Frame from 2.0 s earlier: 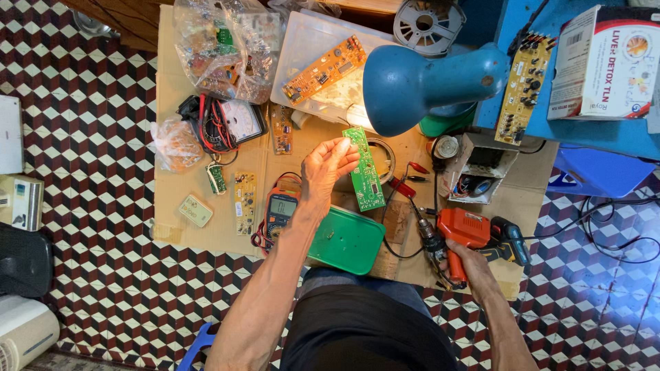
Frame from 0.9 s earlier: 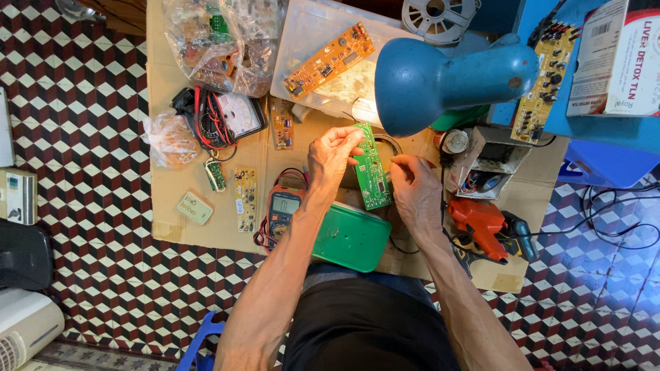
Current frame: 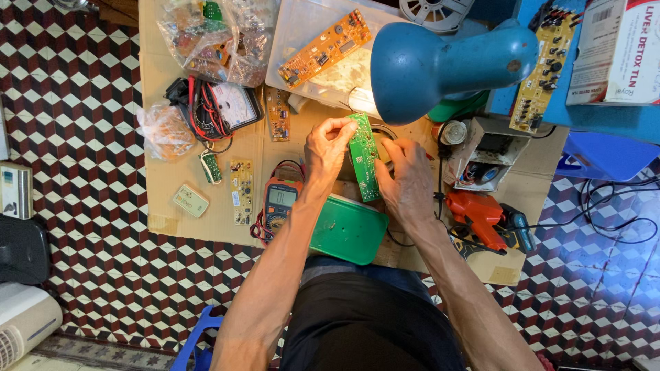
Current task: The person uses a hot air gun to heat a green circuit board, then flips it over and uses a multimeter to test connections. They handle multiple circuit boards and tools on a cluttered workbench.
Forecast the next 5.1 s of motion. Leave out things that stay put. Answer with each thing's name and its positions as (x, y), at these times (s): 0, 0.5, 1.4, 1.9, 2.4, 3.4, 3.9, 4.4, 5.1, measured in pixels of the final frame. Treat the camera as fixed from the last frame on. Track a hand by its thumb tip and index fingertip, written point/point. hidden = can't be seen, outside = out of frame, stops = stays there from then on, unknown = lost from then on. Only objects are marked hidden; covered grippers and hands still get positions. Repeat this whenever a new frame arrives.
red soldering gun: (475, 212) (475, 212) (474, 212) (475, 215) (479, 199) (440, 158) (465, 202) (472, 235) (477, 214)
left hand: (354, 126)/(351, 124) (352, 127)/(352, 126) (363, 120)/(362, 120) (361, 119)/(361, 118) (359, 118)/(359, 119) (363, 118)/(362, 118) (361, 123)/(359, 122) (377, 172)/(381, 170) (376, 178)/(380, 173)
right hand: (376, 165)/(385, 141) (364, 165)/(371, 131) (492, 216)/(503, 221) (475, 221)/(467, 230) (436, 216)/(430, 215) (402, 175)/(406, 171) (434, 220)/(430, 224) (456, 244)/(454, 254) (397, 183)/(391, 183)

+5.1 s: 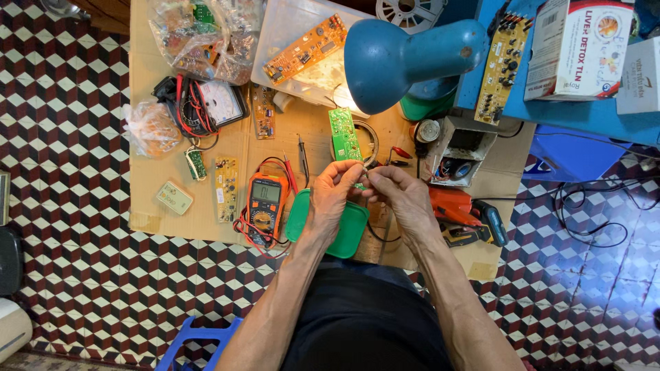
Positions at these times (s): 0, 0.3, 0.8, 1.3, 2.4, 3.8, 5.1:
left hand: (355, 169)/(360, 165) (360, 172)/(361, 169) (359, 175)/(359, 169) (351, 165)/(355, 164) (347, 162)/(354, 160) (346, 161)/(347, 159) (342, 121)/(340, 121)
right hand: (375, 174)/(370, 175) (375, 174)/(368, 178) (368, 175)/(365, 180) (374, 166)/(364, 171) (359, 161)/(360, 154) (355, 156)/(357, 150) (450, 210)/(441, 218)

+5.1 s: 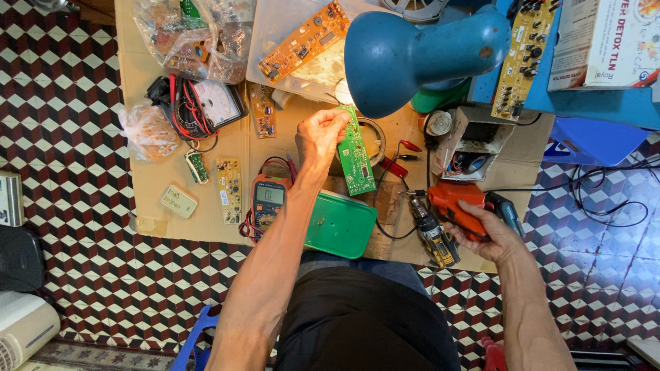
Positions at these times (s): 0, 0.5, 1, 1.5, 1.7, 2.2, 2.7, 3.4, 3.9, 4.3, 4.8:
red soldering gun: (459, 203) (518, 241) (479, 213) (438, 161) (428, 148) (423, 145) (425, 146) (425, 145) (422, 145) (427, 146) (444, 168)
left hand: (346, 116)/(345, 115) (346, 113)/(346, 112) (346, 111)/(345, 113) (347, 112)/(345, 112) (347, 112)/(345, 111) (347, 112)/(346, 113) (348, 110)/(346, 110) (347, 111)/(347, 111) (347, 111)/(347, 112) (346, 112)/(344, 114) (336, 109)/(334, 98)
right hand: (462, 204)/(453, 211) (489, 267)/(482, 267) (429, 232)/(435, 225) (403, 181)/(404, 180) (396, 166)/(398, 166) (393, 161)/(395, 159) (394, 160)/(394, 158) (393, 160)/(393, 157) (392, 160)/(392, 157) (396, 162)/(396, 161) (414, 179)/(410, 175)

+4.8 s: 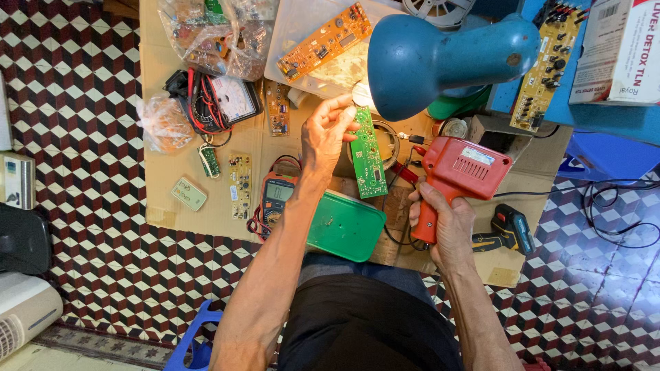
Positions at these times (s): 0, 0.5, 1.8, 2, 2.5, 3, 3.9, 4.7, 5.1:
red soldering gun: (459, 175) (450, 185) (426, 190) (424, 188) (420, 185) stops
left hand: (351, 112)/(350, 101) (351, 119)/(350, 108) (368, 107)/(368, 107) (369, 108)/(369, 107) (370, 106)/(367, 107) (370, 109)/(369, 109) stops
right hand: (426, 185)/(422, 181) (415, 191)/(412, 186) (392, 190)/(395, 183) (390, 187)/(392, 181) (384, 182)/(389, 176) (386, 180)/(390, 174) (382, 179)/(384, 174) stops

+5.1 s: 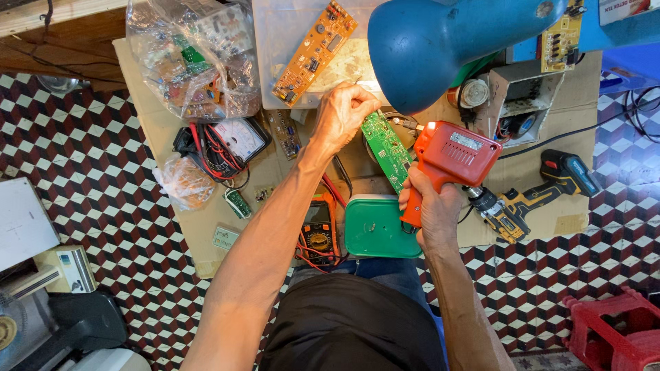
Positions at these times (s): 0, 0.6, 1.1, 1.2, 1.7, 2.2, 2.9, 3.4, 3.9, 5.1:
red soldering gun: (453, 161) (453, 161) (453, 161) (452, 161) (452, 160) (452, 160) (454, 161) (477, 180) (520, 191) (590, 129)
right hand: (414, 170)/(413, 168) (413, 170)/(413, 168) (413, 171)/(414, 168) (414, 170)/(413, 168) (413, 170)/(414, 167) (413, 170)/(413, 167) (415, 171)/(416, 165) (439, 185)/(439, 178) (477, 190)/(477, 182) (534, 131)/(535, 134)

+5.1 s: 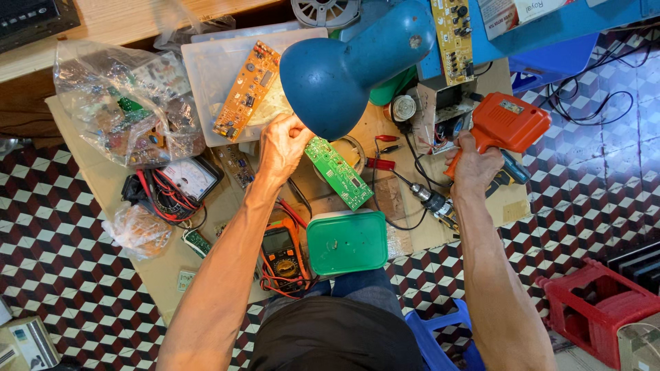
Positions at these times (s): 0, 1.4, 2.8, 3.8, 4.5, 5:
green circuit board: (337, 172) (338, 172) (337, 170) (334, 167) (329, 191) (335, 191)
red soldering gun: (506, 126) (498, 125) (441, 186) stops
left hand: (316, 129)/(308, 130) (315, 129)/(306, 132) (317, 128)/(308, 130) (304, 160)/(296, 157) (313, 163)/(328, 160) (318, 161)/(338, 160)
right hand: (463, 133)/(465, 136) (460, 136)/(462, 143) (436, 194)/(429, 203) (338, 162)/(344, 154) (331, 186)/(338, 185) (338, 181)/(341, 184)

